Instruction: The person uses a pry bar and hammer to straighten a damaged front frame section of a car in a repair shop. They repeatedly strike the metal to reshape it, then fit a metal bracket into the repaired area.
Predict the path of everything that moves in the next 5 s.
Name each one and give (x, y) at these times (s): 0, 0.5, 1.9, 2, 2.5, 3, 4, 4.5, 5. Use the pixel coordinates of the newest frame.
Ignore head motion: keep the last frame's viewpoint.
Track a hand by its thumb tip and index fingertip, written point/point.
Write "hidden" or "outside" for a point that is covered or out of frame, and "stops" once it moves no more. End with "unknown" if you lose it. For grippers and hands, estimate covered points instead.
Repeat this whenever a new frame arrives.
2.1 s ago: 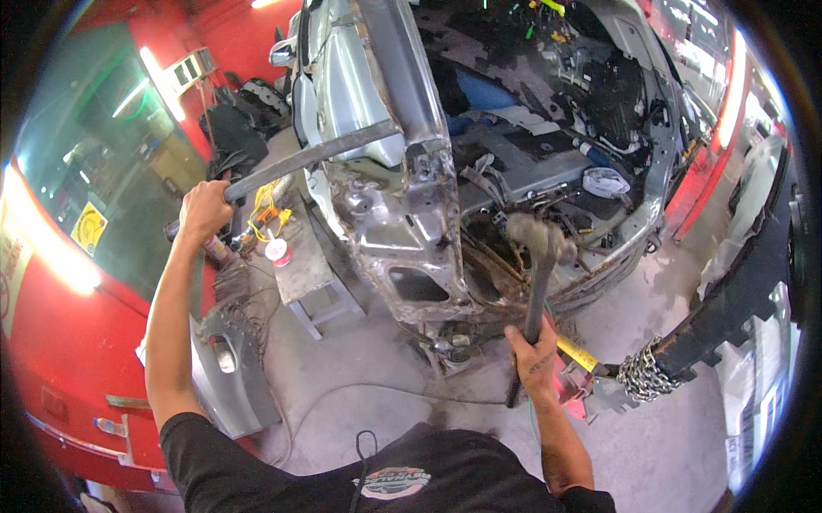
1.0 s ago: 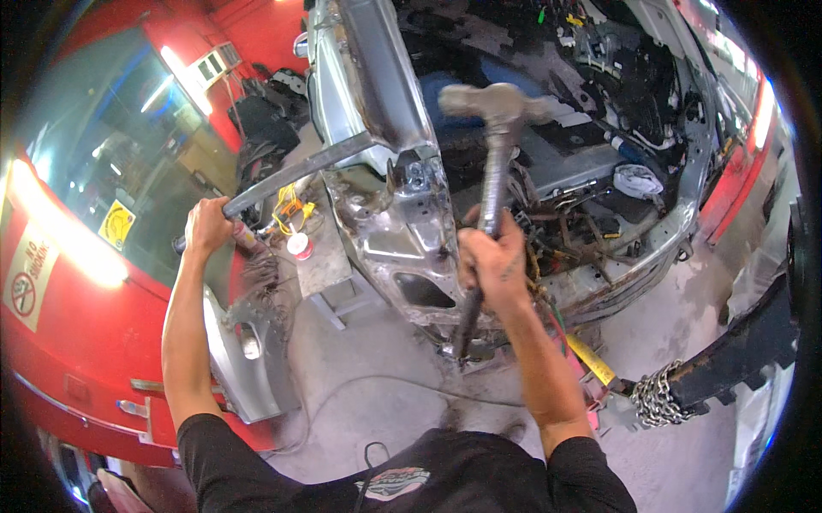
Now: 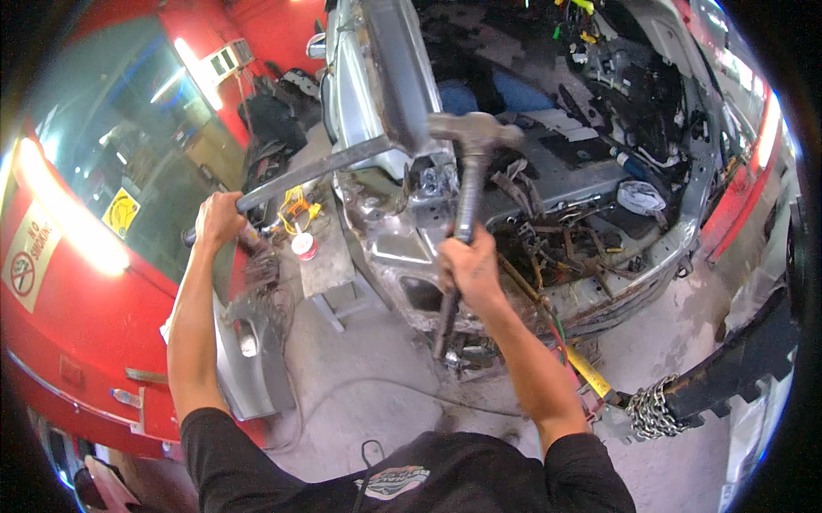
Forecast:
ball-peen hammer: (462, 228) (522, 226) (497, 215) (523, 215) (508, 224) (526, 239) (519, 255) (497, 278) (496, 297)
right hand: (452, 244)/(455, 231) (486, 241)/(493, 230) (466, 247)/(470, 237) (490, 247)/(493, 238) (481, 247)/(486, 238) (497, 259)/(503, 249) (494, 275)/(500, 265) (480, 297)/(482, 293) (480, 315)/(483, 309)

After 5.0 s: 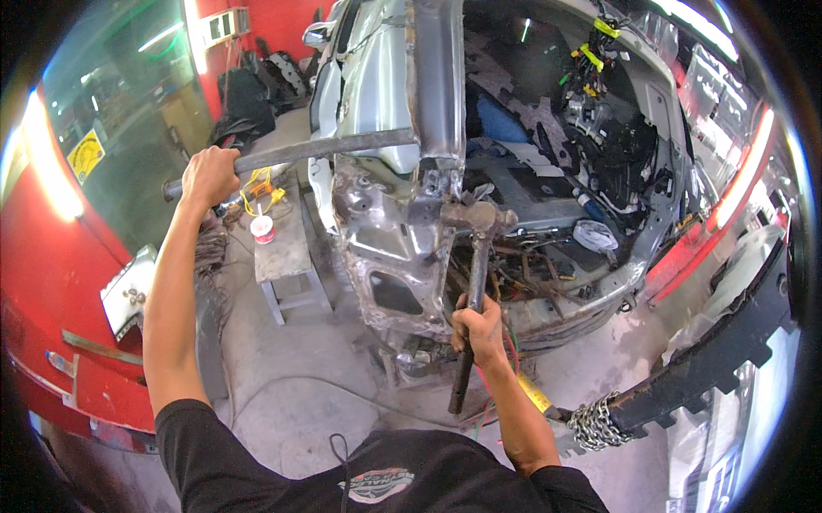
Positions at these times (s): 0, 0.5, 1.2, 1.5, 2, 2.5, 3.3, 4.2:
long steel pry bar: (290, 153) (286, 154) (276, 152) (273, 153) (275, 153) (285, 153) (290, 165) (328, 64)
ball-peen hammer: (475, 298) (504, 277) (516, 244) (501, 252) (494, 256) (495, 332) (496, 425) (445, 440)
left hand: (227, 176)/(231, 166) (223, 174)/(228, 166) (219, 175)/(226, 167) (217, 177)/(223, 170) (223, 181)/(227, 169) (225, 177)/(230, 166) (228, 189)/(234, 178) (260, 23)/(266, 22)
right hand: (459, 313)/(460, 308) (486, 281)/(488, 274) (506, 232)/(507, 226) (489, 252)/(488, 243) (480, 254)/(481, 245) (485, 335)/(486, 330) (488, 431)/(487, 432) (436, 453)/(445, 455)

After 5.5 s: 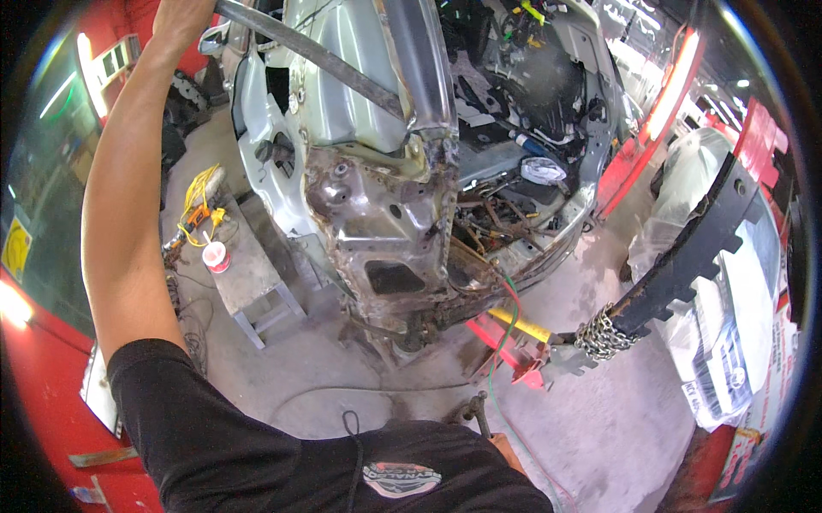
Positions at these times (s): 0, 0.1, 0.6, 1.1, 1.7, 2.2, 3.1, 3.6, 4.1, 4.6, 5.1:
long steel pry bar: (293, 40) (290, 37) (257, 144) (268, 117) (270, 49) (347, 29) (237, 97) (222, 232) (331, 374) (314, 360) (315, 379)
ball-peen hammer: (485, 431) (480, 430) (473, 427) (470, 470) (455, 488) (407, 479) (399, 437) (407, 420) (413, 441) (387, 457) (370, 462)
left hand: (208, 7)/(205, 3) (208, 8)/(203, 6) (165, 185)/(167, 173) (156, 154)/(160, 144) (185, 26)/(190, 23) outside (149, 100)/(173, 77) (110, 268)/(110, 256) (256, 381)/(260, 374) (241, 359)/(247, 354) (250, 375)/(256, 367)
right hand: (479, 441)/(484, 444) (474, 441)/(478, 445) (473, 442)/(477, 446) (463, 477)/(465, 483) (448, 497)/(446, 503) (395, 485)/(394, 491) (384, 458)/(388, 461) (397, 421)/(399, 429) (415, 466)/(419, 470) (381, 483)/(386, 483) (358, 477)/(366, 481)

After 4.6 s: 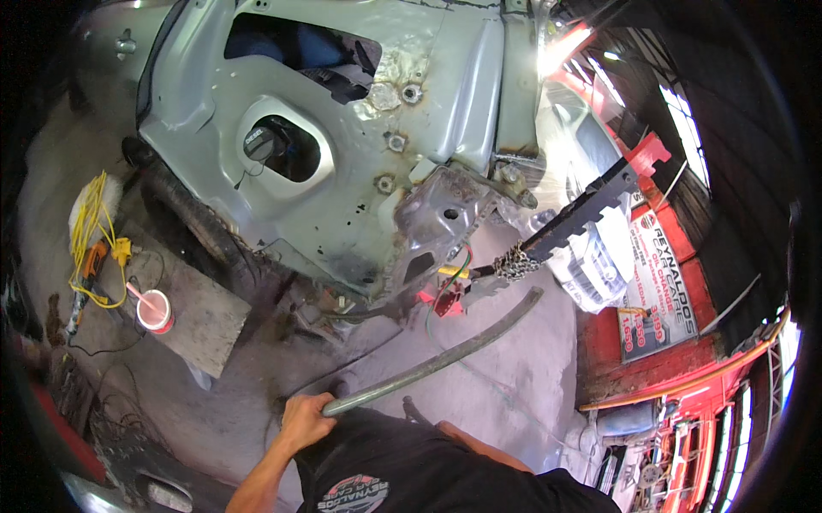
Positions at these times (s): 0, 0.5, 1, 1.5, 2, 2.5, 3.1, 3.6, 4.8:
long steel pry bar: (430, 366) (387, 386) (399, 392) (420, 403) (394, 409) (385, 420) stops
ball-peen hammer: (417, 417) (404, 430) (436, 416) (445, 406) (396, 416) hidden hidden hidden hidden
left hand: (335, 417)/(334, 408) (321, 427)/(316, 416) (357, 427)/(353, 412) (413, 444)/(404, 438) (398, 440)/(385, 438) (388, 448)/(381, 452) (381, 454)/(365, 455) (384, 450)/(368, 452) (386, 451)/(375, 455)
right hand: (431, 438)/(431, 436) (408, 447)/(411, 446) (430, 421)/(433, 425) (441, 409)/(442, 410) (395, 419)/(392, 419) (383, 409)/(382, 413) stops

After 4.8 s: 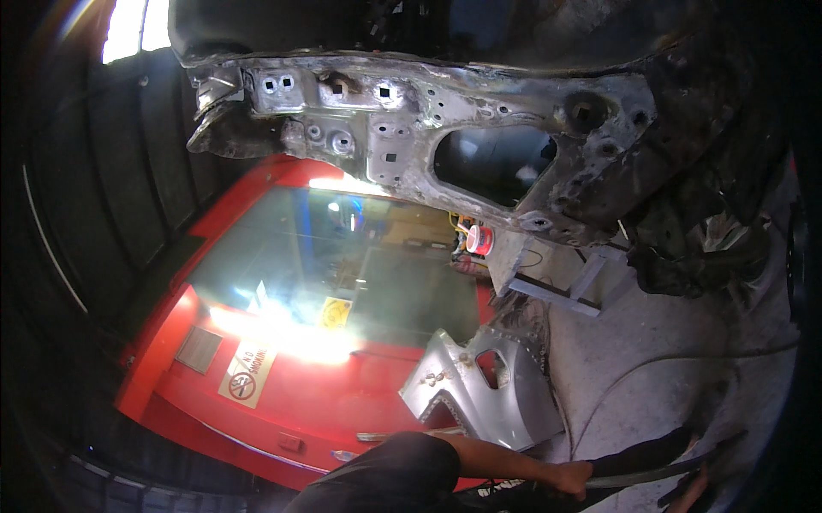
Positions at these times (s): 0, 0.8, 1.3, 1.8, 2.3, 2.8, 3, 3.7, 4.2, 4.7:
long steel pry bar: (645, 477) (652, 474) (643, 485) (686, 508) hidden hidden hidden hidden outside outside
left hand: (577, 497)/(575, 487) (592, 497)/(586, 496) (591, 506)/(596, 491) outside/(571, 498) (609, 486)/(642, 431) (438, 273)/(683, 195) unknown

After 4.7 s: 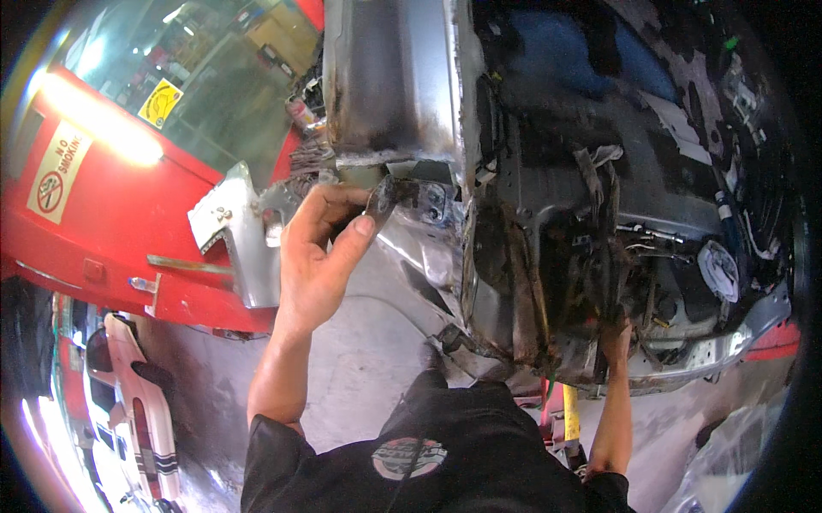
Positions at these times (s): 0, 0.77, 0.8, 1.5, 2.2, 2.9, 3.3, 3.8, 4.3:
long steel pry bar: (609, 256) (614, 320) (612, 321) (612, 269) (610, 265) (610, 270) (611, 270) (609, 281) (601, 261)
ball-peen hammer: (608, 327) (612, 322) (612, 322) (616, 317) (614, 314) (614, 319) (619, 316) (622, 313) (617, 307)
left hand: (368, 222)/(362, 192) (392, 293)/(391, 258) (391, 292)/(390, 257) (389, 270)/(378, 206) (387, 242)/(375, 191) (387, 247)/(380, 188) (379, 244)/(372, 197) (361, 220)/(349, 193) (291, 272)/(269, 235)
right hand: (601, 318)/(608, 309) (610, 347)/(629, 324) (611, 349)/(630, 325) (603, 352)/(623, 325) (598, 350)/(621, 323) (600, 352)/(620, 325) (602, 352)/(617, 326) (609, 353)/(622, 331) (596, 336)/(609, 317)

